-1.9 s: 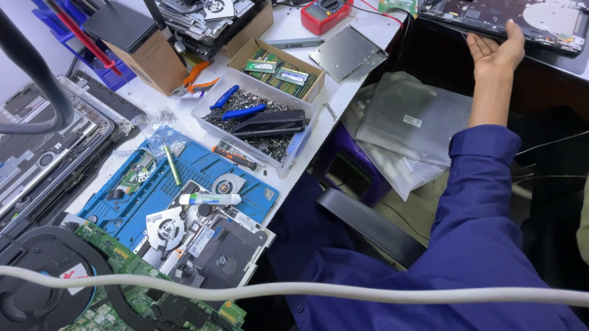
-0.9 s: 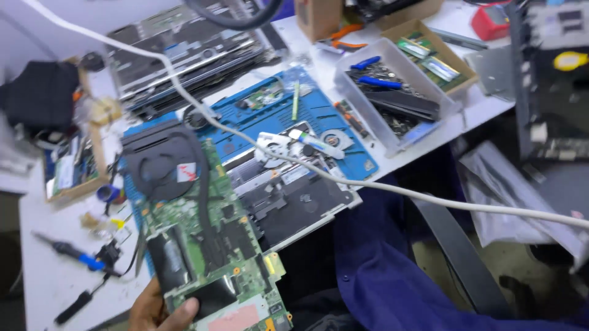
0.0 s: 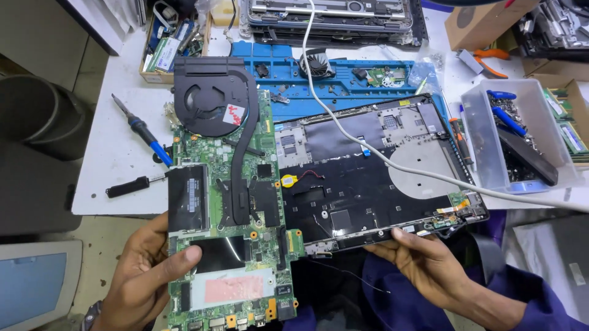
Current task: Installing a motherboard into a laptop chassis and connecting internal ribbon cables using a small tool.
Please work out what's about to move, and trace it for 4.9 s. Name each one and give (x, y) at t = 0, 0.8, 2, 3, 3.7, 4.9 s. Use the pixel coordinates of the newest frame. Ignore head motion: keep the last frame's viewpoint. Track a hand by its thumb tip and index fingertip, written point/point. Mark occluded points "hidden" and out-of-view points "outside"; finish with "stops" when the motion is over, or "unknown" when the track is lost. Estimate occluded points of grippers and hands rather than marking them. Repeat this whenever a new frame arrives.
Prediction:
green motherboard with cooling fan: (228, 202) (316, 219) (416, 197) (407, 210) (374, 206) (430, 213)
black laptop chassis: (368, 175) (353, 181) stops
left hand: (196, 244)/(210, 207) (268, 244)/(267, 203) (292, 192)/(290, 183) (290, 174)/(299, 175) (281, 173)/(297, 170) (322, 264)/(318, 262)
right hand: (394, 231)/(383, 237) (416, 276)/(417, 271) (447, 242)/(415, 157) (448, 255)/(394, 181) (409, 252)/(355, 183) (485, 260)/(414, 185)

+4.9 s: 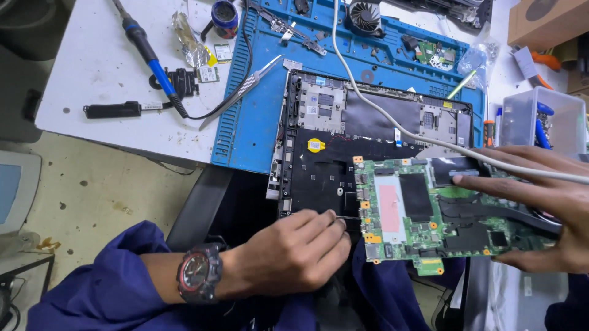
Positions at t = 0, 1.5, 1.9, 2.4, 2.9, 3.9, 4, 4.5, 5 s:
green motherboard with cooling fan: (456, 208) (387, 180) (375, 177) (375, 183) (382, 184) (433, 208) (411, 201) (383, 189) (371, 185)
left hand: (348, 243)/(339, 239) (326, 276)/(330, 263) (329, 270)/(330, 258) (317, 170)/(334, 154) (321, 92)/(349, 66) (335, 140)/(324, 141) (332, 135)/(322, 141) (321, 120)/(306, 129) (330, 124)/(321, 132)
right hand: (496, 264)/(452, 176) (411, 232)/(379, 148) (393, 231)/(368, 152) (391, 232)/(367, 156) (408, 238)/(381, 148) (470, 264)/(434, 167) (448, 253)/(411, 162) (409, 247)/(385, 155) (386, 237)/(368, 160)

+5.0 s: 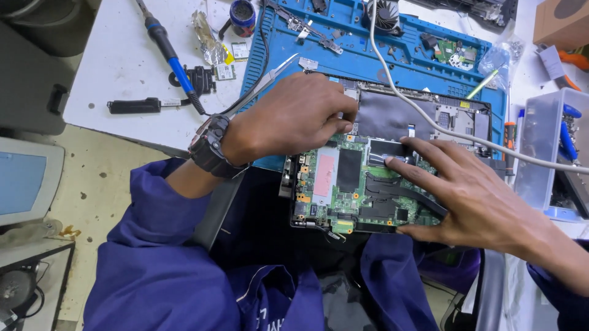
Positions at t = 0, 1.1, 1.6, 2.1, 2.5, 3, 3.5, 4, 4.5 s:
left hand: (349, 121)/(339, 130) (349, 146)/(343, 135) (348, 138)/(342, 141) (291, 214)/(296, 160) (292, 227)/(297, 149) (294, 227)/(299, 144) stops
right hand: (402, 236)/(387, 159) (401, 237)/(385, 164) (402, 236)/(389, 163) (407, 241)/(387, 161) (415, 241)/(391, 158) (420, 240)/(391, 157) (421, 234)/(392, 156) (427, 236)/(394, 155) (409, 238)/(389, 160)

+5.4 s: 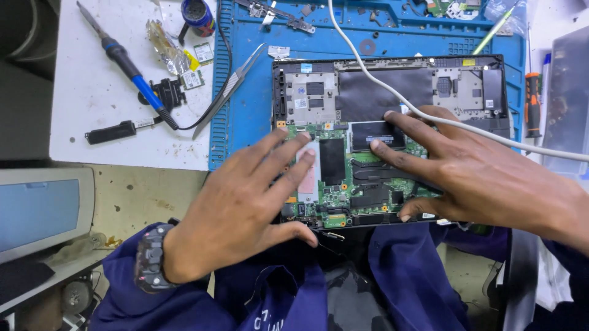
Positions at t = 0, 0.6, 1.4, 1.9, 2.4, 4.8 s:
green motherboard with cooling fan: (377, 173) (385, 173) (384, 178) (391, 177) (401, 178) hidden
left hand: (317, 240)/(311, 154) (341, 185)/(337, 133) (332, 127)/(343, 112) (324, 116)/(333, 86) (321, 118)/(332, 77) (312, 140)/(308, 142)
right hand: (403, 215)/(373, 144) (457, 216)/(454, 166) (409, 213)/(388, 128) (402, 120)/(426, 127) (413, 120)/(436, 130) unknown

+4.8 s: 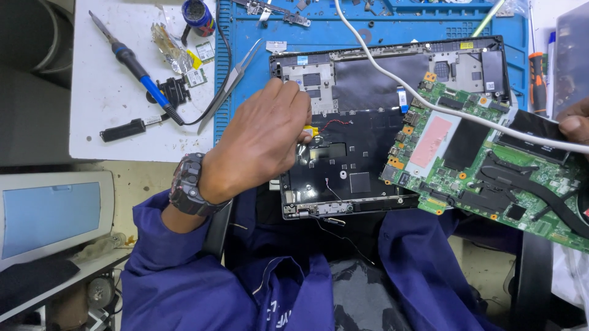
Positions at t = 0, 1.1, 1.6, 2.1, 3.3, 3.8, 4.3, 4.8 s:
green motherboard with cooling fan: hidden hidden hidden (474, 189) (384, 166) (379, 167) (363, 166) (364, 157)
yellow coin battery with lead: (311, 131) (255, 224) (255, 224) hidden (193, 199) (170, 223) (200, 219) (223, 217)
left hand: (299, 127)/(294, 128) (239, 138)/(223, 138) (213, 228)/(209, 228) (257, 229)/(261, 224) (182, 201)/(200, 196) (169, 218)/(190, 216) (217, 188)/(224, 194) (256, 226)/(247, 170)

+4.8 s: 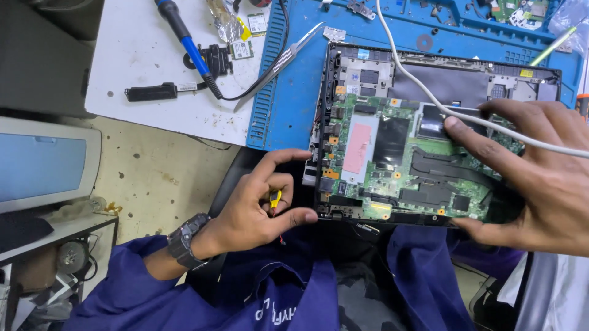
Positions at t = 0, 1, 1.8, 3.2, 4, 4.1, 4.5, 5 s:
green motherboard with cooling fan: (434, 162) (426, 172) (433, 169) (422, 172) (485, 166) stops
left hand: (316, 214)/(310, 154) (322, 229)/(312, 153) (322, 226)/(315, 156) (303, 198)/(332, 156) (438, 275)/(438, 236) (479, 270)/(480, 231) (506, 213)/(519, 172) (534, 215)/(581, 142)
right hand: (459, 229)/(449, 118) (453, 234)/(444, 121) (467, 240)/(453, 109) (451, 232)/(441, 130) (565, 219)/(570, 208) (552, 220)/(555, 207) (546, 220)/(545, 208) (565, 213)/(568, 206)

